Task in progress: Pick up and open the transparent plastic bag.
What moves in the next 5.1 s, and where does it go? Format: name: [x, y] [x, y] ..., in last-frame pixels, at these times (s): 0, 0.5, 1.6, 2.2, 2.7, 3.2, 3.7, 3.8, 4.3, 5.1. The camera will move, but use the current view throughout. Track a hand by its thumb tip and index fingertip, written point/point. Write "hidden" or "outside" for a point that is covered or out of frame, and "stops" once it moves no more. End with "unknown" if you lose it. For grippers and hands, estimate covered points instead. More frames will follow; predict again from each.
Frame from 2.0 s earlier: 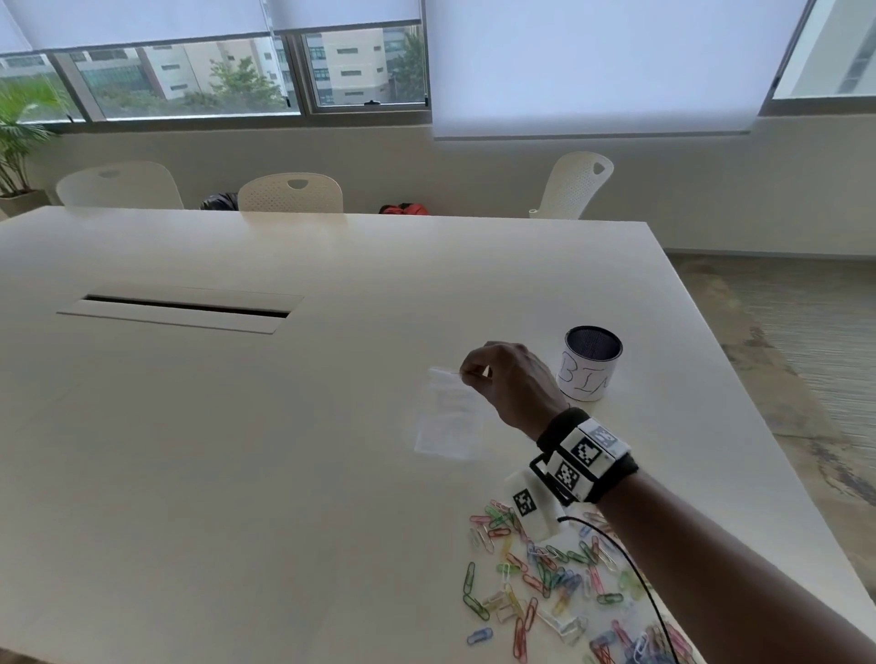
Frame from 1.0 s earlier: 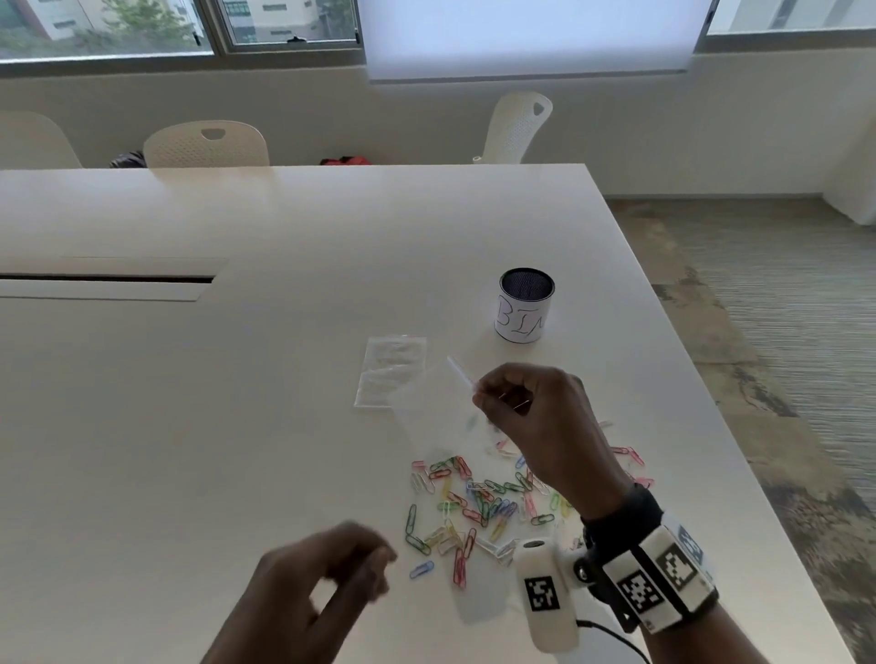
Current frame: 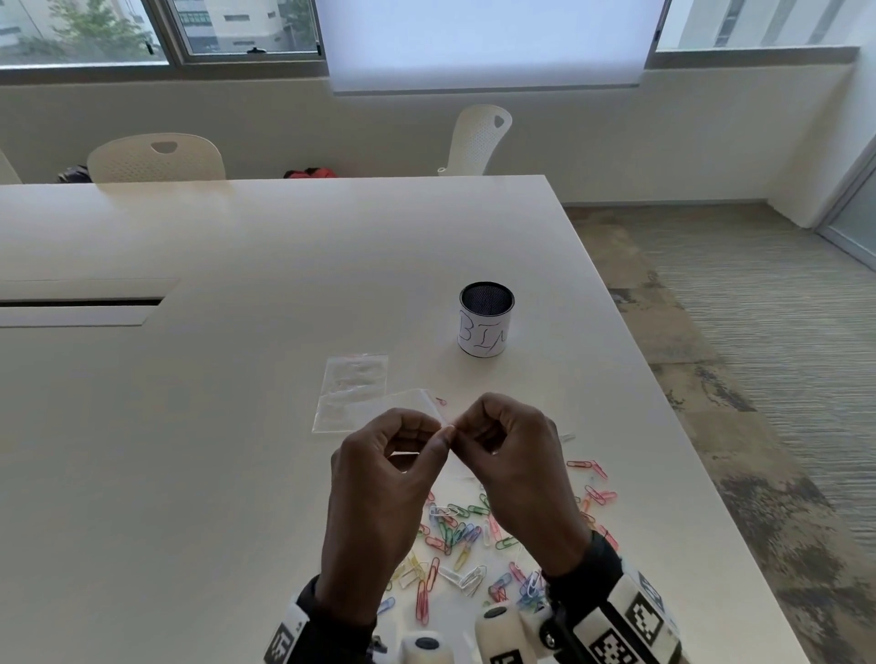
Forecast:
transparent zip plastic bag: [408, 408] [449, 382] [443, 396] [416, 397] [445, 405] [452, 402] [461, 405] [461, 408] [461, 426] [455, 436]
left hand: [449, 437]/[446, 433] [436, 412]/[450, 410] [442, 426]/[449, 425] [452, 439]/[448, 440] [442, 432]/[440, 423] [446, 432]/[439, 422] [452, 447]/[446, 431] [455, 451]/[451, 435] [498, 510]/[459, 369] [456, 487]/[453, 386]
right hand: [444, 431]/[453, 438] [428, 432]/[453, 433] [450, 434]/[448, 431] [445, 424]/[455, 412] [459, 417]/[466, 420] [457, 432]/[476, 401] [460, 413]/[485, 396] [463, 410]/[483, 396] [475, 389]/[484, 396] [474, 419]/[481, 397]

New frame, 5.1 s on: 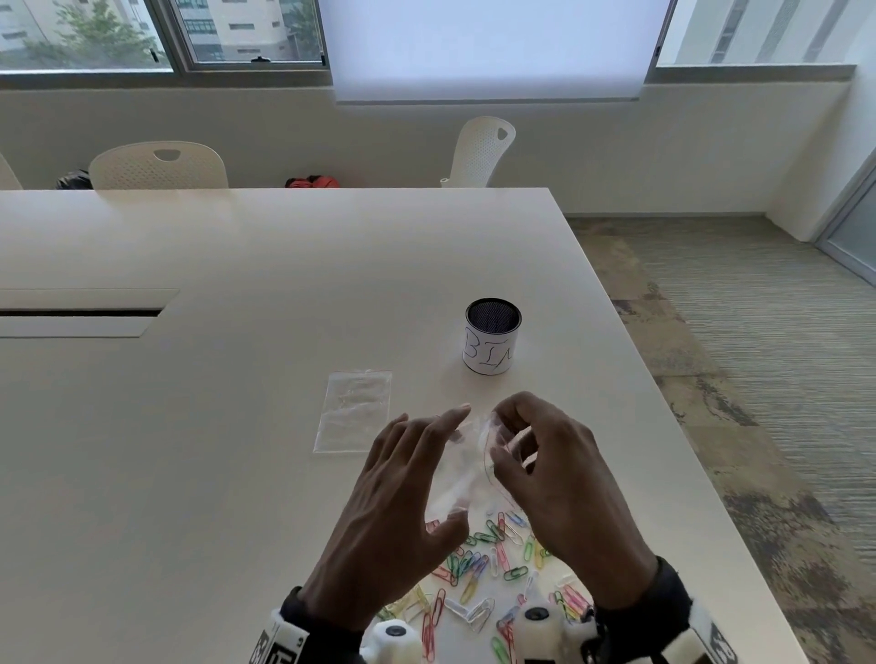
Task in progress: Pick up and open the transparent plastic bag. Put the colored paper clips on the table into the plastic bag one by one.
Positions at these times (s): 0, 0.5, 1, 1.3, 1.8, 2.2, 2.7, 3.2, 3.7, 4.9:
transparent zip plastic bag: [465, 465] [449, 457] [447, 458] [446, 451] [358, 461] [335, 480] [375, 470] [382, 468] [399, 464] [393, 471]
small bunch of red and white paper clips: hidden hidden hidden hidden hidden hidden [463, 476] [465, 460] [423, 422] hidden
left hand: [465, 518]/[463, 412] [462, 510]/[450, 405] [462, 509]/[451, 424] [460, 500]/[448, 424] [373, 496]/[357, 428] [360, 510]/[336, 443] [396, 508]/[375, 432] [400, 505]/[382, 433] [414, 509]/[396, 429] [411, 508]/[389, 451]
right hand: [485, 447]/[493, 425] [450, 477]/[439, 476] [439, 503]/[415, 464] [443, 491]/[416, 458] [453, 418]/[449, 415] [464, 433]/[443, 446] [462, 488]/[454, 465] [475, 457]/[477, 464] [428, 439]/[428, 435] [427, 424]/[414, 410]

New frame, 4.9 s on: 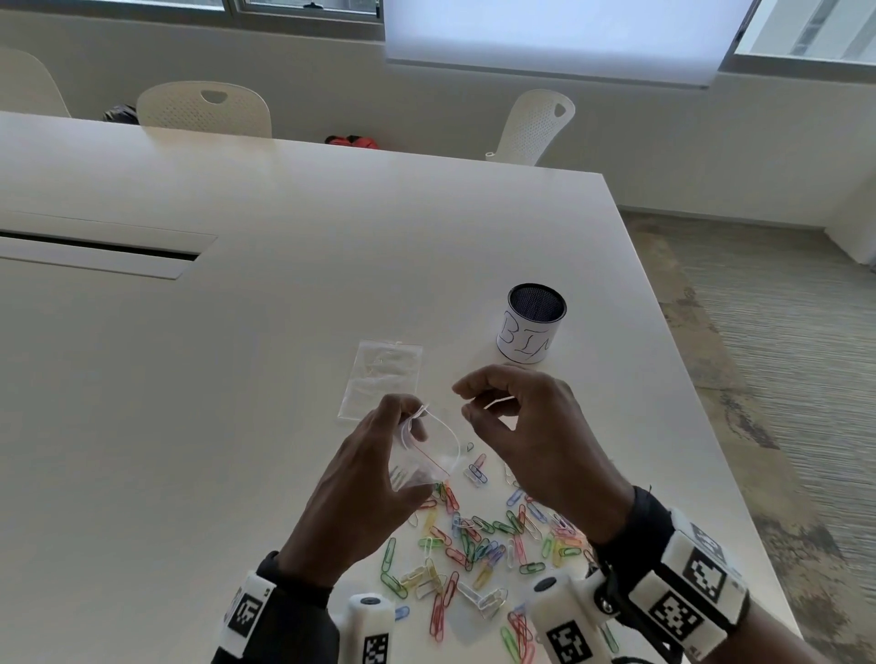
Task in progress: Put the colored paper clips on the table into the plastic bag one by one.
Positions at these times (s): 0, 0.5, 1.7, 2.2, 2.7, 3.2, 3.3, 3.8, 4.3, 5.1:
transparent zip plastic bag: [423, 450] [378, 442] [363, 475] [393, 478] [409, 482] [399, 493] [398, 488] [334, 484] [332, 504] [361, 498]
small bunch of green paper clips: hidden hidden hidden [460, 467] [428, 465] hidden hidden hidden hidden hidden
small bunch of colored paper clips: hidden hidden hidden hidden hidden hidden hidden hidden [397, 542] [414, 524]
left hand: [436, 489]/[422, 430] [390, 478]/[375, 418] [380, 503]/[359, 449] [421, 508]/[388, 446] [429, 514]/[405, 448] [423, 512]/[407, 454] [417, 512]/[393, 452] [353, 508]/[327, 454] [354, 532]/[328, 475] [377, 528]/[356, 471]
right hand: [467, 409]/[455, 392] [494, 433]/[472, 431] [444, 502]/[438, 498] [473, 472]/[464, 463] [443, 471]/[432, 462] [396, 481]/[386, 485] [405, 455]/[397, 458] [380, 611]/[379, 499] [390, 552]/[382, 538] [427, 550]/[417, 549]

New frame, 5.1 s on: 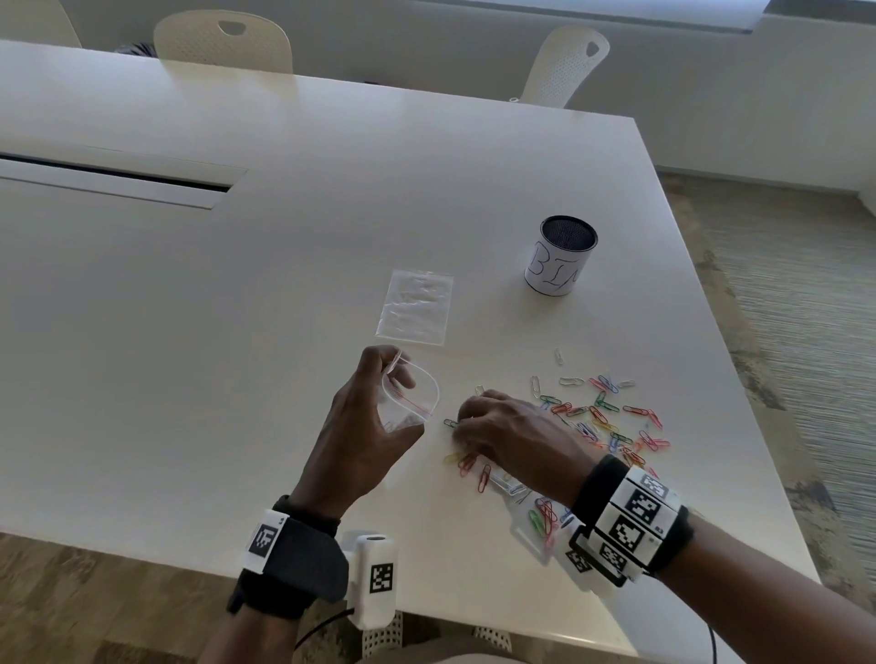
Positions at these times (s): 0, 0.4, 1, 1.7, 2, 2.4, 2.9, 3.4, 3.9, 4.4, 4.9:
transparent zip plastic bag: [408, 393] [420, 387] [434, 375] [433, 381] [432, 375] [433, 376] [432, 378] [438, 383] [434, 385] [433, 389] [413, 382]
small bunch of colored paper clips: [452, 424] [451, 417] [493, 375] hidden hidden hidden hidden hidden hidden hidden hidden
small bunch of colored paper clips: hidden hidden hidden hidden hidden hidden [505, 438] [512, 420] [460, 355] hidden hidden
left hand: [421, 421]/[404, 368] [431, 411]/[416, 359] [445, 401]/[432, 348] [445, 402]/[432, 351] [446, 401]/[426, 348] [450, 400]/[428, 347] [447, 403]/[427, 349] [453, 410]/[436, 358] [449, 417]/[432, 362] [444, 417]/[430, 364] [427, 407]/[409, 355]
right hand: [464, 445]/[454, 446] [467, 425]/[461, 434] [491, 371]/[489, 363] [439, 354]/[432, 349] [499, 354]/[483, 348] [504, 419]/[487, 406] [501, 439]/[485, 425] [512, 414]/[505, 407] [460, 350]/[460, 338] [461, 351]/[453, 346] [440, 452]/[437, 433]

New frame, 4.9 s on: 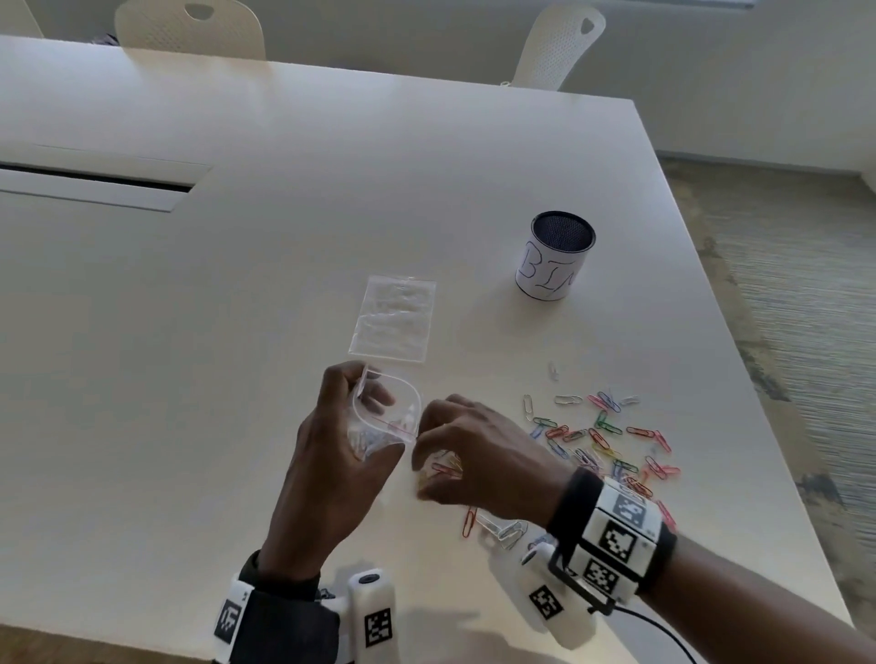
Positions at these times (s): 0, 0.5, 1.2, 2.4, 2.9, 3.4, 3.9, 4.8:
transparent zip plastic bag: [383, 415] [390, 413] [410, 416] [407, 420] [406, 423] [409, 422] stops
small bunch of colored paper clips: hidden hidden hidden [514, 408] [429, 410] hidden hidden hidden
left hand: [401, 442]/[377, 385] [403, 441]/[387, 388] [420, 445]/[405, 393] [418, 446]/[403, 393] [418, 444]/[405, 391] [419, 447]/[405, 398] stops
right hand: [418, 492]/[415, 468] [518, 408]/[513, 399] [513, 490]/[489, 403] [521, 423]/[514, 409] [417, 409]/[410, 400] [478, 367]/[466, 363] [485, 474]/[481, 439] [517, 463]/[505, 449]

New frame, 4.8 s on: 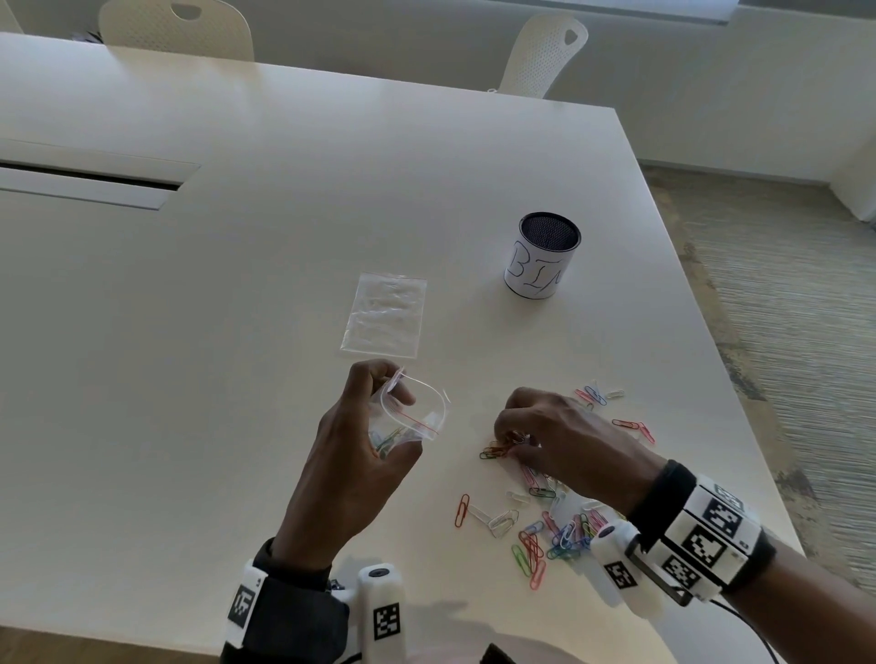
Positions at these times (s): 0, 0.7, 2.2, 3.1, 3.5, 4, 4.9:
transparent zip plastic bag: [408, 413] [404, 412] [405, 412] [404, 413] [402, 414] [403, 413] [448, 405]
small bunch of colored paper clips: hidden hidden hidden [507, 430] [509, 422] [440, 397] hidden
left hand: [417, 438]/[404, 390] [410, 440]/[397, 387] [411, 441]/[399, 387] [412, 440]/[400, 388] [406, 441]/[396, 388] [406, 443]/[397, 389] [452, 428]/[447, 372]
right hand: [507, 454]/[496, 442] [509, 431]/[506, 417] [465, 498]/[471, 407] [513, 444]/[506, 450] [514, 434]/[518, 435] [448, 388]/[454, 379] [611, 384]/[599, 365]

